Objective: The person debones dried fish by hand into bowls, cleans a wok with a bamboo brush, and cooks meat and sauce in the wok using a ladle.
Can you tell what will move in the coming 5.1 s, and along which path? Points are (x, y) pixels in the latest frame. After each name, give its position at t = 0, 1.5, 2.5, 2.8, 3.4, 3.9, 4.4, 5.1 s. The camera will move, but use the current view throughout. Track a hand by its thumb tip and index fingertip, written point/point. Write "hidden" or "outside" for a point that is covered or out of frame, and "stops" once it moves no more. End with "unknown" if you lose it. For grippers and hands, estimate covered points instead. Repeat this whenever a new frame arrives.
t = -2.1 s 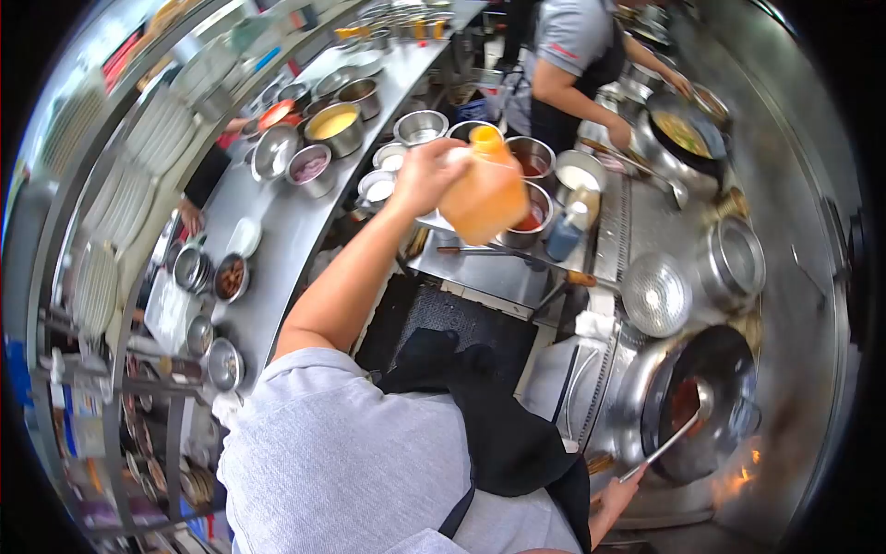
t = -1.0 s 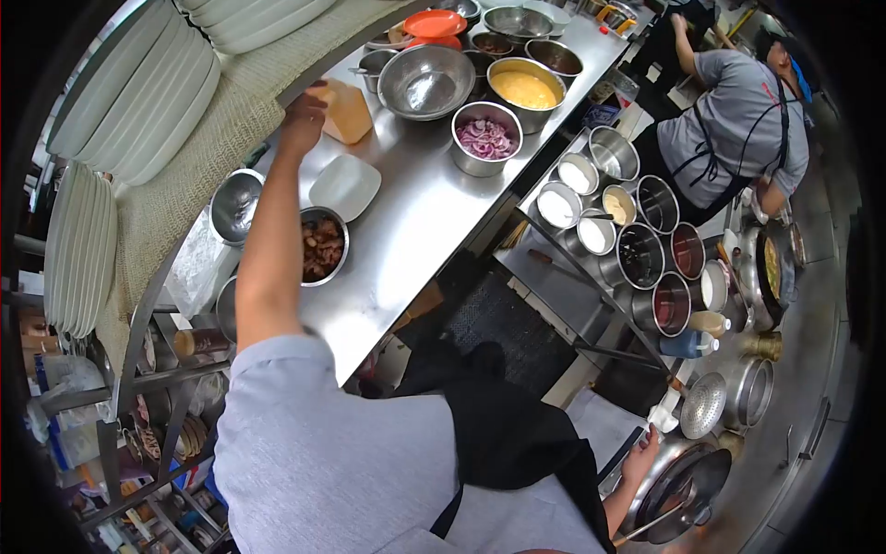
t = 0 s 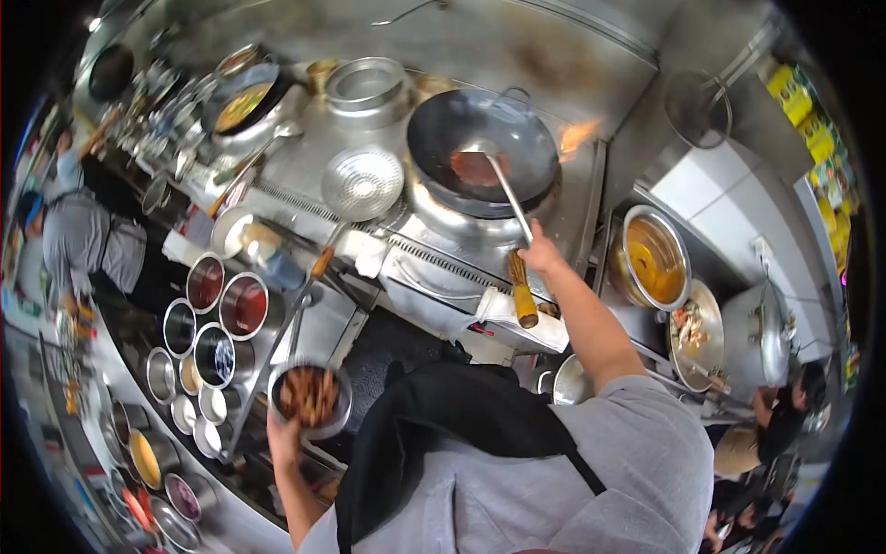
steel meat bowl: (309, 397) (164, 484) (234, 509) hidden hidden hidden hidden hidden
long steel ladle: (504, 184) (514, 170) (520, 162) (523, 167) (487, 164) (492, 172) (525, 161) (507, 145)
folded white cloth: (365, 253) (365, 253) (365, 253) (365, 253) (365, 253) (375, 233) (339, 224) (432, 200)
left hand: (298, 415)/(286, 395) (201, 494)/(199, 501) (408, 196)/(411, 190) (465, 197)/(463, 197) (381, 228)/(371, 202) (380, 238)/(369, 219) (341, 205)/(351, 212) (427, 180)/(439, 191)
right hand: (520, 251)/(536, 220) (531, 233)/(533, 203) (551, 243)/(552, 205) (548, 244)/(552, 204) (511, 238)/(513, 200) (512, 253)/(518, 213) (549, 235)/(545, 191) (536, 224)/(527, 183)

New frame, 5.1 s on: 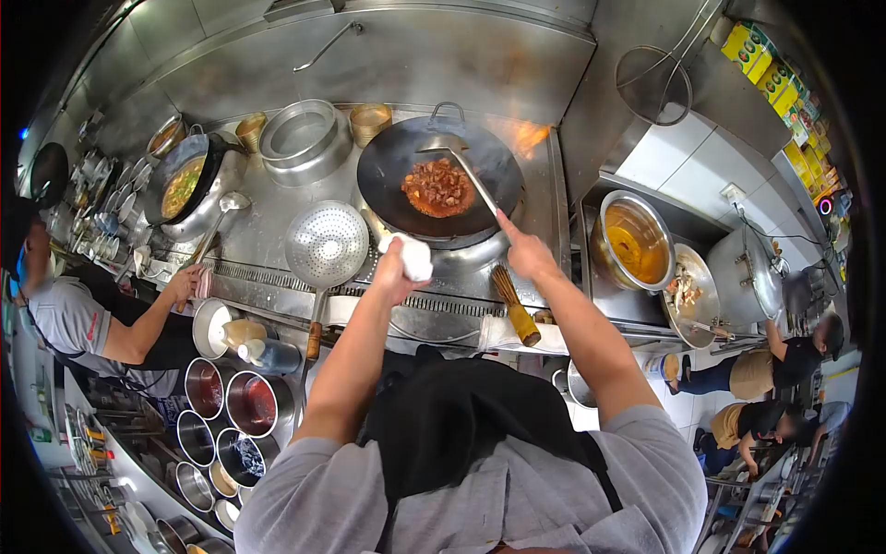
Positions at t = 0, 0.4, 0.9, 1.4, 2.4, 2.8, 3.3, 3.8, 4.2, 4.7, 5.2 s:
long steel ladle: (472, 179) (458, 193) (470, 217) (469, 205) (487, 217) (488, 203) (478, 207) (476, 194) (461, 200) (459, 200) (471, 183)
folded white cloth: (408, 256) (431, 244) (418, 243) (350, 311) (363, 334) (378, 318) (390, 305) (384, 298) (398, 283) (416, 259) (419, 278)
left hand: (397, 238)/(412, 243) (438, 231)/(439, 236) (424, 229)/(430, 241) (349, 294)/(363, 303) (349, 314)/(364, 316) (372, 297)/(382, 304) (385, 283)/(403, 292) (380, 280)/(399, 286) (391, 261)/(410, 271) (408, 235)/(427, 245) (433, 269)/(433, 265)
right hand: (521, 256)/(502, 213) (510, 279)/(491, 238) (511, 294)/(502, 254) (517, 293)/(506, 249) (543, 293)/(523, 253) (548, 288)/(530, 245) (536, 279)/(515, 242) (532, 273)/(515, 231) (518, 279)/(503, 238) (510, 268)/(492, 228) (522, 269)/(506, 225)

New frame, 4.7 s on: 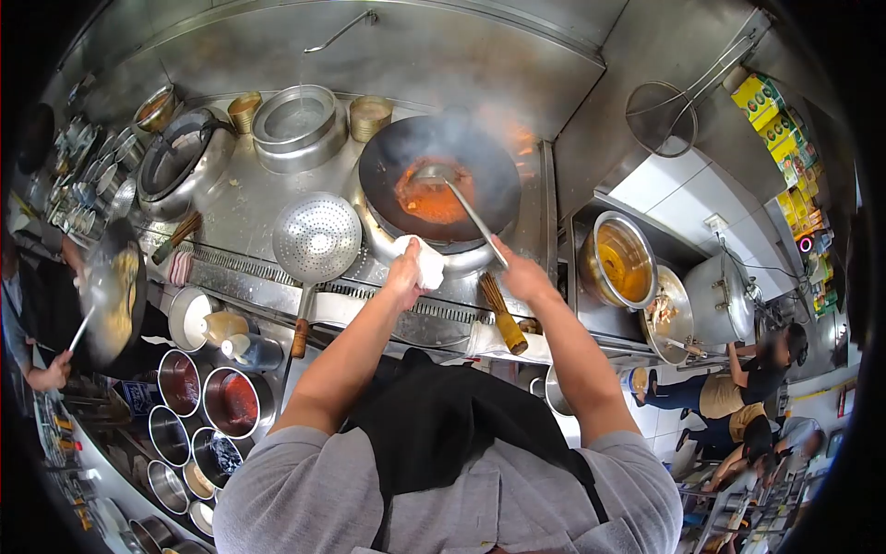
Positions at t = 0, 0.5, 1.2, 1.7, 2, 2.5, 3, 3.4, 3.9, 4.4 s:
long steel ladle: (467, 208) (482, 192) (478, 185) (473, 190) (457, 194) (478, 199) (470, 229) (487, 210) (494, 181) (466, 198)
folded white cloth: (422, 263) (431, 286) (573, 406) (511, 320) (395, 311) (420, 249) (425, 248) (427, 248) (363, 321) (365, 345)
left hand: (413, 237)/(430, 250) (446, 276)/(441, 272) (647, 449)/(662, 416) (520, 334)/(500, 310) (409, 306)/(405, 301) (410, 226)/(426, 237) (434, 235)/(434, 240) (432, 232)/(433, 245) (357, 298)/(371, 305) (355, 326)/(371, 333)
right hand: (511, 279)/(496, 238) (524, 281)/(511, 237) (518, 257)/(501, 221) (512, 243)/(497, 206) (503, 261)/(486, 222) (523, 275)/(507, 233) (518, 309)/(506, 270) (526, 284)/(513, 244) (534, 265)/(520, 224) (513, 266)/(495, 228)

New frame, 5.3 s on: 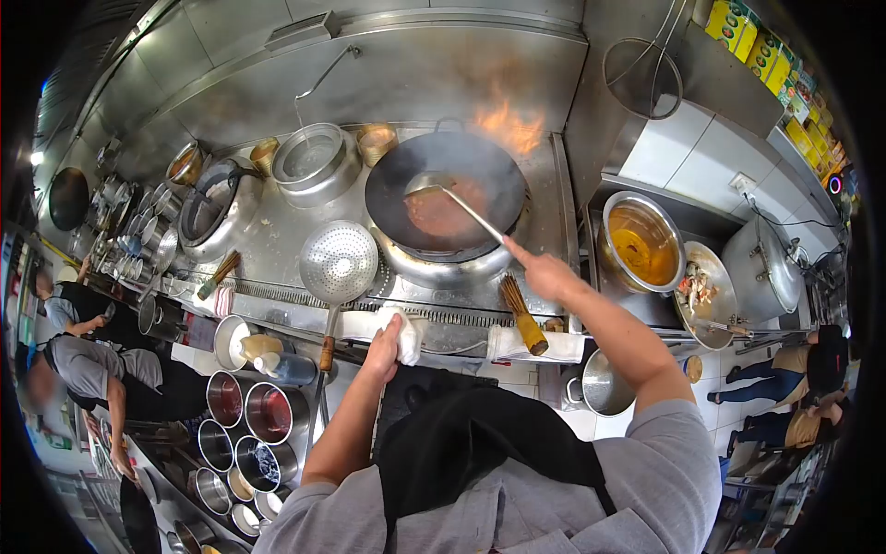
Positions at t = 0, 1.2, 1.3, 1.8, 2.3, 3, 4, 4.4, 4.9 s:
long steel ladle: (465, 208) (473, 213) (472, 219) (464, 225) (467, 234) (471, 195) (463, 220) (451, 211) (451, 208)
black wok: (446, 194) (436, 193) (430, 199) (435, 206) (431, 205) (435, 196) stops
folded white cloth: (403, 335) (431, 258) (424, 270) (419, 283) (422, 278) (391, 345) (376, 346) (385, 339) (379, 330)
left hand: (396, 315)/(401, 323) (437, 244)/(441, 250) (426, 256)/(431, 257) (423, 272)/(426, 274) (423, 266)/(430, 269) (378, 322)/(397, 332) (373, 327)/(383, 329) (386, 322)/(394, 325) (379, 313)/(389, 316)
right hand: (537, 272)/(507, 235) (518, 280)/(505, 241) (525, 289)/(507, 247) (524, 297)/(503, 258) (522, 303)/(506, 261) (527, 276)/(507, 233) (512, 276)/(494, 239) (506, 267)/(484, 231) (512, 276)/(488, 238)

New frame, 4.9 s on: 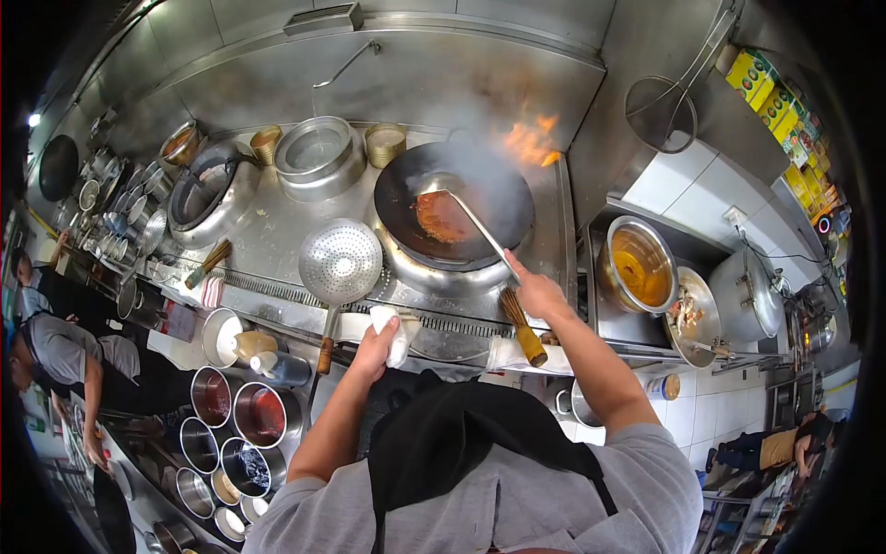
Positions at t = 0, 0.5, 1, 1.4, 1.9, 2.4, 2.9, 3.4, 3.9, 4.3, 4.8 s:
long steel ladle: (473, 219) (467, 229) (493, 245) (493, 228) (479, 192) (474, 230) (501, 271) (516, 287) (513, 265) (502, 237) (492, 221)
black wok: (454, 204) (454, 204) (450, 206) (448, 202) (446, 201) (453, 204) (457, 209) (448, 213) (451, 218) (444, 218) (454, 202)
folded white cloth: (392, 335) (406, 299) (442, 264) (439, 271) (405, 303) (442, 265) (445, 269) (436, 269) (434, 274) (429, 293) (401, 334)
left hand: (394, 318)/(402, 322) (402, 277)/(410, 283) (430, 241)/(449, 256) (437, 254)/(446, 266) (400, 282)/(412, 288) (449, 250)/(452, 260) (448, 254)/(452, 258) (436, 251)/(442, 254) (434, 255)/(441, 258) (431, 281)/(436, 281) (402, 316)/(413, 324)
right hand: (528, 290)/(507, 251) (517, 294)/(501, 256) (534, 317)/(525, 276) (535, 298)/(528, 254) (515, 274)/(508, 232) (518, 299)/(503, 262) (556, 333)/(537, 291) (569, 351)/(551, 308) (573, 335)/(561, 286) (549, 311)/(534, 269) (540, 293)/(521, 256)

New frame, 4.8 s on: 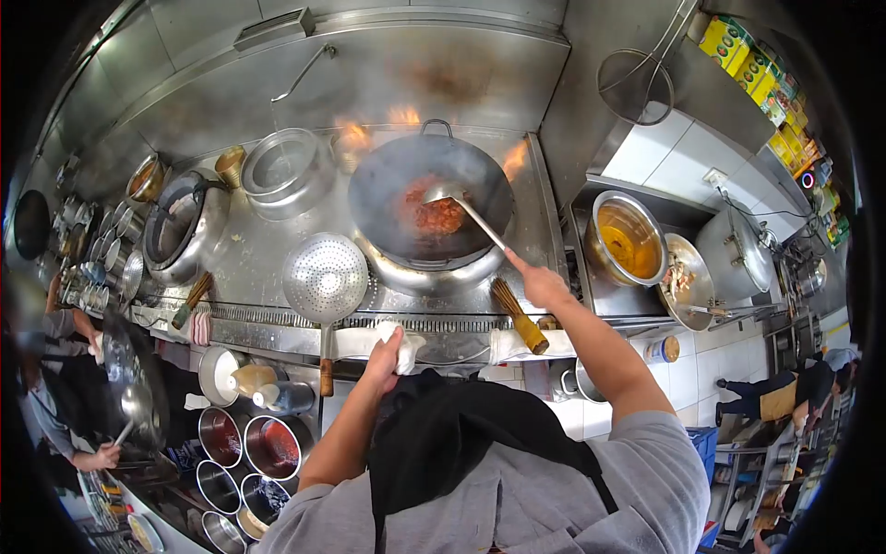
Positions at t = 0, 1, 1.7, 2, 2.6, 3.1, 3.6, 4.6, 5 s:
long steel ladle: (476, 217) (475, 209) (477, 222) (469, 203) (446, 223) (457, 202) (466, 237) (478, 231) (506, 273)
black wok: (431, 199) (431, 199) (431, 199) (431, 199) (429, 204) (430, 200) (431, 199) (427, 218) (432, 206)
folded white cloth: (400, 346) (407, 360) (393, 372) (389, 367) (412, 280) (422, 267) (424, 271) (414, 308) (420, 273)
left hand: (398, 328)/(410, 333) (406, 343)/(410, 341) (391, 359)/(397, 356) (389, 351)/(394, 349) (397, 257)/(417, 269) (423, 244)/(428, 258) (429, 257)/(434, 267) (421, 298)/(422, 295) (423, 261)/(428, 263)
right hand: (535, 284)/(511, 249) (544, 282)/(517, 242) (531, 282)/(509, 244) (524, 260)/(501, 223) (505, 283)/(481, 246) (508, 281)/(491, 239) (523, 313)/(504, 275) (540, 308)/(517, 269) (566, 333)/(546, 291)

